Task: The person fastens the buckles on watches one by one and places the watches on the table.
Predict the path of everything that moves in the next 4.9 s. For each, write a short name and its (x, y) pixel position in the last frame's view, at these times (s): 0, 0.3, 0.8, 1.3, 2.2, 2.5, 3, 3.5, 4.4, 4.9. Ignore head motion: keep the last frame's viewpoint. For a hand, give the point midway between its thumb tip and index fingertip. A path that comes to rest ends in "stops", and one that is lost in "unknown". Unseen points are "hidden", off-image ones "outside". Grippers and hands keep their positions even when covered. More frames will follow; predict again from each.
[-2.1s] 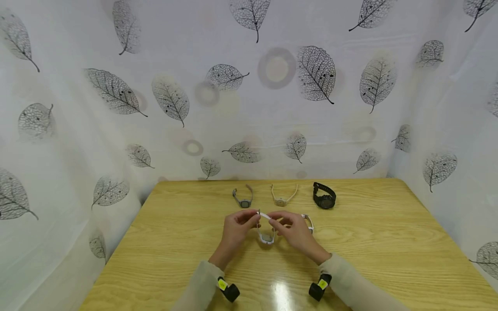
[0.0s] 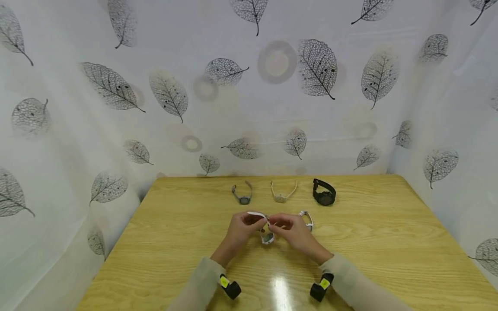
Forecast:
white wristwatch: (268, 237) (268, 236) (262, 218) (263, 213) (265, 217) (267, 218) (268, 219) (267, 220) stops
right hand: (267, 224) (268, 223) (272, 208) (264, 209) (270, 206) (271, 205) (273, 204) (272, 206) (274, 209) (276, 205)

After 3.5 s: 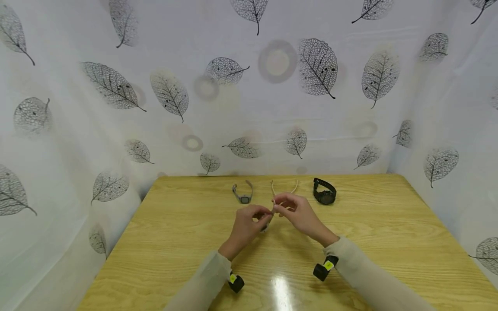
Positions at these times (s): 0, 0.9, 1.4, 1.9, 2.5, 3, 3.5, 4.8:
right hand: (273, 205) (274, 208) (277, 205) (274, 213) stops

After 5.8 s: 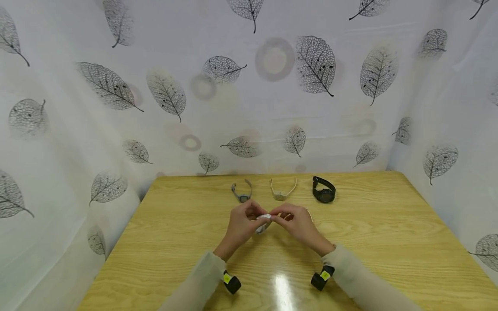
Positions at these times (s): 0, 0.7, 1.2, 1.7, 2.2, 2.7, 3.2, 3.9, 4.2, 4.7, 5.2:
white wristwatch: (264, 223) (261, 220) (262, 218) (264, 217) (265, 217) (261, 220) (255, 223) stops
left hand: (266, 216) (260, 203) (260, 201) (260, 203) (262, 214) (260, 217) (255, 219) (252, 220) stops
right hand: (269, 217) (271, 206) (268, 212) (268, 213) (270, 213) (267, 217) (260, 217) (255, 219) stops

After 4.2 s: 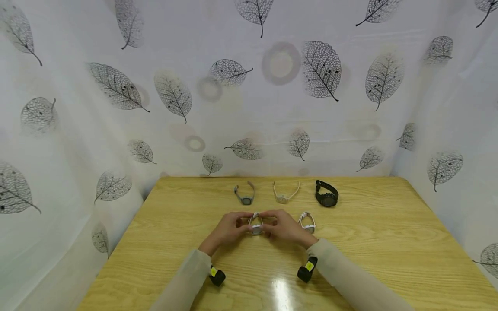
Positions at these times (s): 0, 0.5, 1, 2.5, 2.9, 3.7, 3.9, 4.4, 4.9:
left hand: (253, 222) (253, 222) (253, 222) (276, 199) (289, 196) (309, 192) (310, 190) (315, 187) (319, 188)
right hand: (258, 221) (258, 222) (259, 221) (297, 195) (315, 192) (330, 187) stops

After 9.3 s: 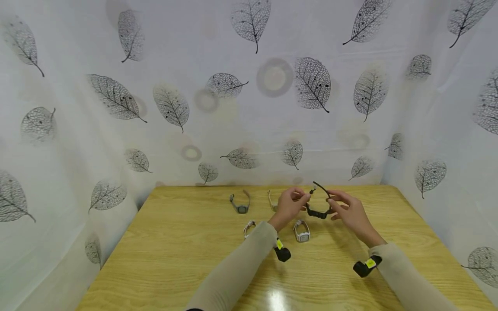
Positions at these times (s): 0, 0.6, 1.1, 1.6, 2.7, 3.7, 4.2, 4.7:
black wristwatch: (317, 203) (320, 210) (320, 215) (320, 215) (320, 218) (318, 218) (320, 213) (319, 214)
left hand: (309, 197) (313, 199) (315, 203) (317, 202) (318, 203) (318, 202) (316, 196) (316, 198)
right hand: (328, 196) (328, 200) (327, 205) (330, 205) (328, 211) (327, 210) (329, 203) (328, 204)

